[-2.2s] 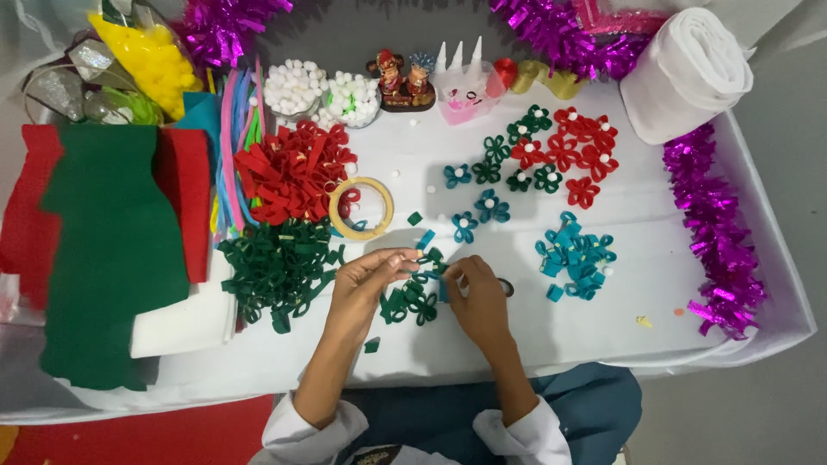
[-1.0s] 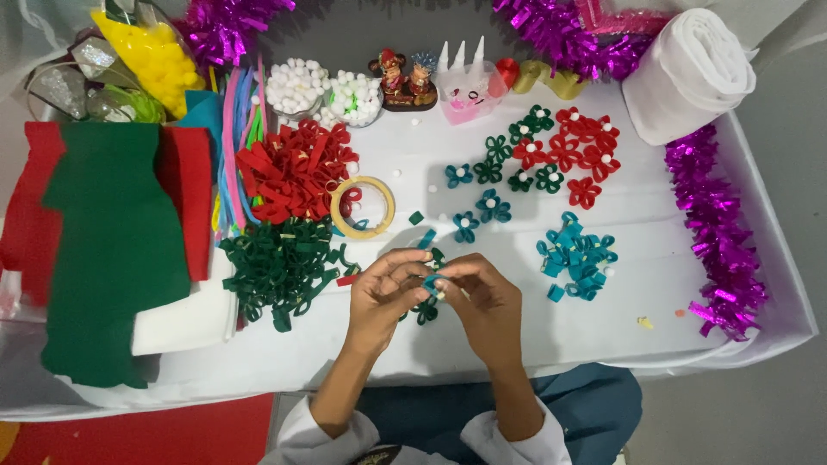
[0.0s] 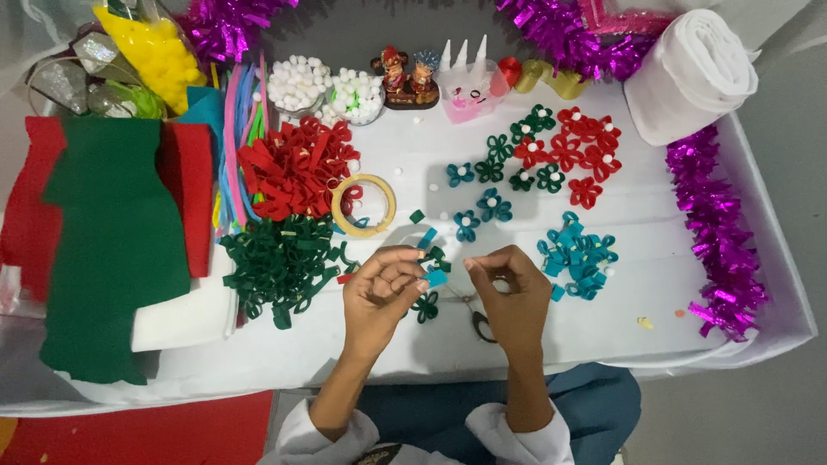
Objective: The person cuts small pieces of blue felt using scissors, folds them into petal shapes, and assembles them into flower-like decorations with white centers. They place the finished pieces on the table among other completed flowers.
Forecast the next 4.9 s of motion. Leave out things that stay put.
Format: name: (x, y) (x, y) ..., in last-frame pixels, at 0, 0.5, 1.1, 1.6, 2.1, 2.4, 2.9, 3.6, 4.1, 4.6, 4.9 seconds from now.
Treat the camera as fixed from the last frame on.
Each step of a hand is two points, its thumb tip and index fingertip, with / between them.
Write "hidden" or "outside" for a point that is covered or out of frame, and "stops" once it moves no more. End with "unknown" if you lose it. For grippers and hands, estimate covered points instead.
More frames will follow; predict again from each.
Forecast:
blue felt strip: (435, 278) (443, 286) (443, 289) (438, 285) (445, 282) (446, 281) (443, 278) (438, 282) (452, 266) (454, 265) (513, 251)
left hand: (430, 283)/(419, 257) (440, 293)/(435, 259) (439, 294)/(432, 262) (432, 290)/(422, 275) (432, 284)/(441, 281) (433, 284)/(441, 280) (444, 291)/(437, 280) (442, 286)/(425, 284) (429, 281)/(427, 251) (417, 288)/(428, 261) (402, 281)/(404, 276)
right hand: (469, 262)/(475, 264) (446, 260)/(444, 257) (470, 252)/(464, 260) (459, 289)/(462, 294) (455, 283)/(456, 294) (453, 278)/(455, 285) (450, 275)/(455, 276) (454, 278)/(451, 275) (468, 270)/(462, 267) (473, 264)/(466, 265) (521, 258)/(523, 262)

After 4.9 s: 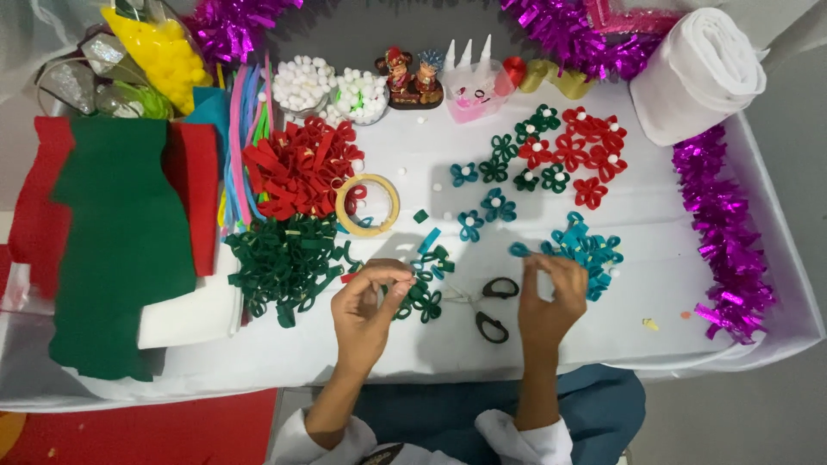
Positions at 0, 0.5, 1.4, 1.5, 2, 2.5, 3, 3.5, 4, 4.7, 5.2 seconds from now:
blue felt strip: (521, 251) (547, 260) (541, 262) stops
blue felt strip: (429, 240) (429, 240) (463, 229) (469, 235) (465, 250) (441, 264) (438, 277) (438, 283) (419, 288) (416, 296) (427, 293)
left hand: (410, 280)/(411, 274) (392, 277)/(390, 267) (407, 281)/(406, 271) (405, 281)/(406, 272) (448, 305)/(456, 299) (429, 300)/(435, 294) (429, 314)/(431, 309) (432, 311)/(436, 306) (423, 301)/(427, 289) (430, 302)/(406, 286) (417, 297)/(431, 271)
right hand: (528, 257)/(530, 262) (552, 265)/(560, 272) (466, 230)/(458, 225) (481, 233)/(463, 225) (476, 265)/(483, 256) (470, 272)/(469, 263) (451, 279)/(457, 258) (456, 273)/(451, 265) (440, 299)/(437, 293) (449, 300)/(450, 302) (456, 300)/(453, 298)

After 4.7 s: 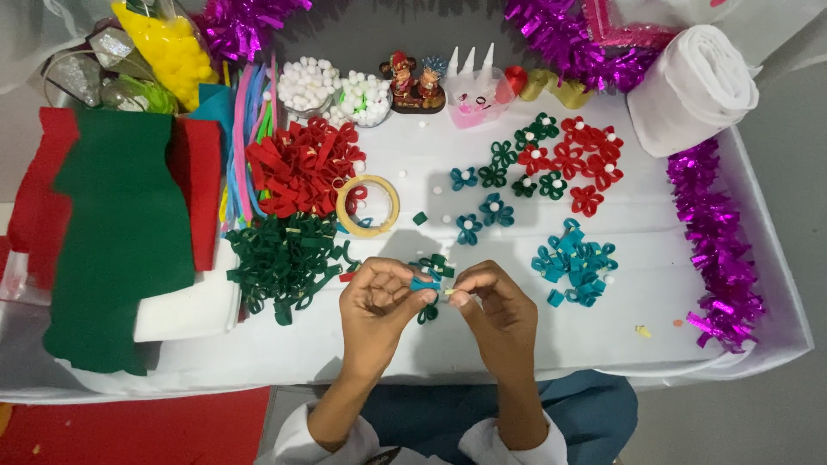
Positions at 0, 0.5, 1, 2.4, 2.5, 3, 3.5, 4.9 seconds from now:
blue felt strip: (425, 284) (435, 281) (428, 281) (439, 282) (440, 282) (455, 274) (444, 280) (566, 269)
left hand: (434, 295)/(411, 279) (422, 290)/(436, 266) (425, 290)/(422, 277) (436, 290)/(434, 284) (437, 289)/(433, 283) (441, 289)/(437, 259) (437, 286)/(432, 268) (412, 277)/(418, 268)
right hand: (453, 294)/(454, 296) (460, 294)/(457, 292) (450, 294)/(448, 292) (451, 283)/(447, 275) (452, 282)/(447, 274) (471, 280)/(475, 277) (462, 281)/(455, 278) (560, 267)/(564, 268)

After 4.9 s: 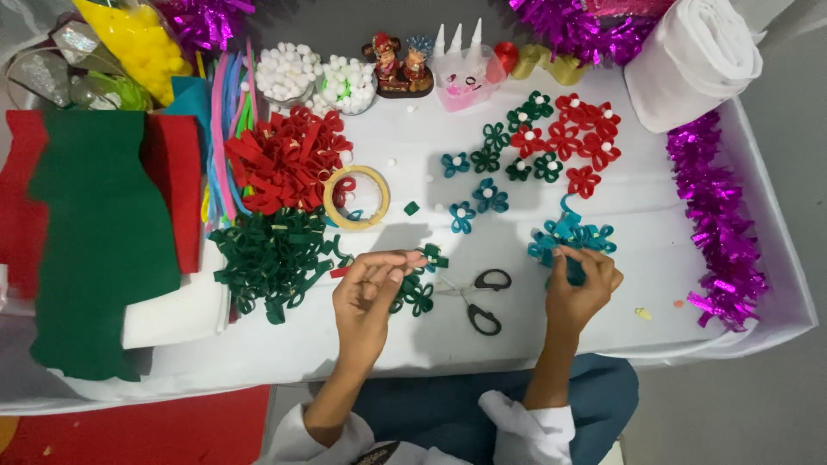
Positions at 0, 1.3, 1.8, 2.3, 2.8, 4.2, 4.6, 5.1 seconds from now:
blue felt strip: hidden (413, 282) (365, 238) (313, 191) (313, 225) (316, 240) (322, 214) (325, 211)
roll of yellow tape: (355, 198) (355, 198) (359, 198) (341, 176) (360, 202) (369, 217) (357, 197) (366, 207)
black-handled scissors: (474, 296) (474, 296) (478, 303) (477, 318) (467, 309) (460, 290) (466, 288) (471, 284)
left hand: (401, 270)/(407, 261) (430, 283)/(429, 280) (375, 227)/(374, 220) (304, 180)/(303, 187) (300, 207)/(319, 204) (305, 227)/(314, 224) (307, 198)/(313, 205) (338, 191)/(332, 193)
right hand: (557, 251)/(561, 252) (500, 270)/(496, 268) (484, 310)/(495, 283) (484, 339)/(491, 303) (435, 335)/(464, 293) (434, 301)/(481, 320) (445, 286)/(463, 311) (448, 290)/(471, 314)

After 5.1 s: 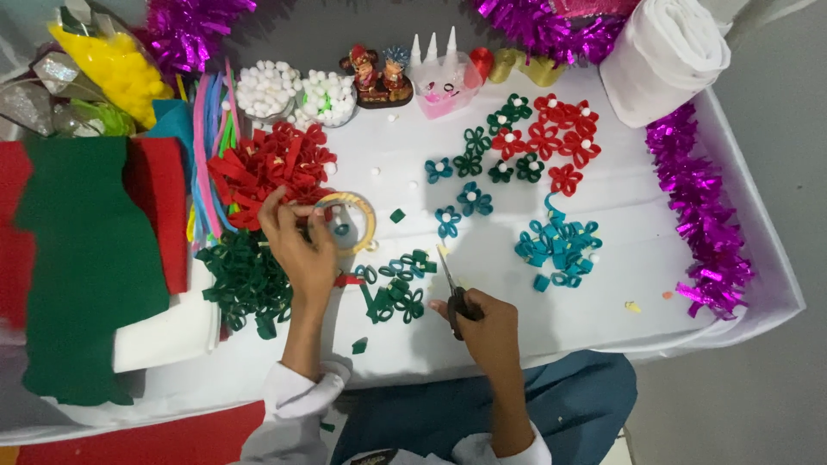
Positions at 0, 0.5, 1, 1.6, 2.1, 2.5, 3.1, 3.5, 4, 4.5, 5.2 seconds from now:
blue felt strip: (304, 230) (375, 268) (369, 263) (378, 277) (378, 276) (373, 271) (379, 278) (372, 294) (376, 293) (388, 293) (418, 276)
black-handled scissors: (454, 293) (448, 308) (446, 308) (423, 306) (420, 305) (423, 313) (479, 294) (445, 307) stops
small piece of yellow tape: (443, 252) (419, 273) (410, 252) (419, 260) (416, 261) (387, 260) (391, 240) (407, 246) (412, 255) (415, 244) (392, 249)
small piece of yellow tape: hidden hidden hidden hidden hidden (410, 261) (415, 251) (430, 270) (430, 277) hidden hidden
left hand: (316, 209)/(310, 211) (410, 274)/(413, 273) (397, 250)/(404, 253) (411, 265)/(409, 264) (408, 265)/(402, 271) (411, 260)/(390, 263) (388, 263)/(388, 247) (361, 260)/(400, 254) (369, 258)/(408, 255) (372, 252)/(410, 242) (412, 295)/(391, 252)
right hand: (432, 301)/(457, 324) (433, 325)/(482, 331) (419, 345)/(455, 313) (396, 324)/(436, 332) (396, 322)/(444, 336) (404, 328)/(441, 338) (477, 308)/(498, 290) (475, 295)/(469, 286) (433, 273)/(420, 268) (404, 291)/(393, 292) (430, 280)/(426, 276)

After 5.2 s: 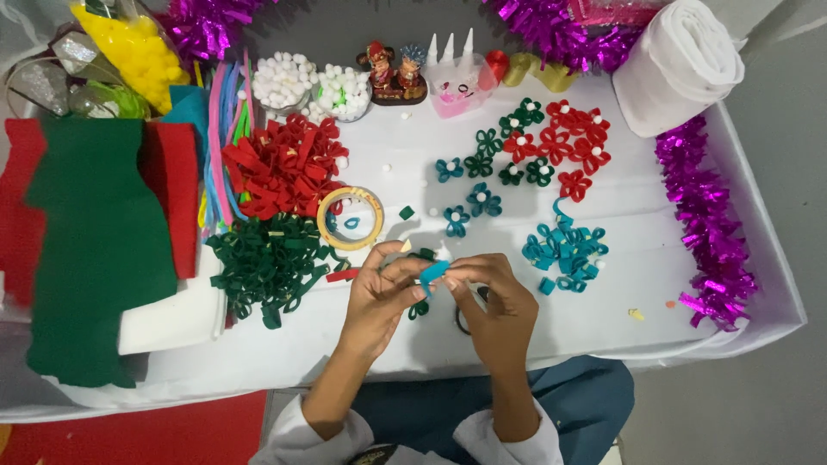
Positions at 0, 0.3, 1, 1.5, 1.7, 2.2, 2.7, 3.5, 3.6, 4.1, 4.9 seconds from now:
blue felt strip: (433, 273) (429, 274) (424, 276) (425, 277) (427, 278) (426, 282) (429, 284) (463, 260) (487, 242) (544, 236) hidden
blue felt strip: (558, 209) (558, 209) (558, 209) (558, 209) (558, 209) (558, 209) (558, 209) (558, 209) (558, 209) (558, 209) (501, 237)
small piece of yellow tape: (406, 245) (400, 250) (396, 260) (400, 263) (401, 269) (400, 271) (406, 275) (406, 277) (407, 278) (375, 279) (428, 247)
left hand: (424, 292)/(405, 248) (424, 281)/(400, 250) (428, 281)/(398, 264) (430, 284)/(400, 267) (431, 286)/(401, 271) (430, 288)/(401, 272) (435, 291)/(408, 276) (424, 301)/(407, 285) (421, 297)/(409, 283) (383, 284)/(379, 282) (455, 292)/(423, 245)
right hand: (447, 276)/(443, 272) (448, 277)/(445, 274) (443, 273)/(443, 271) (438, 271)/(440, 266) (441, 269)/(452, 269) (443, 276)/(442, 271) (443, 280)/(444, 275) (481, 263)/(479, 262) (500, 243)/(501, 243) (554, 230)/(553, 229) (516, 252)/(512, 240)

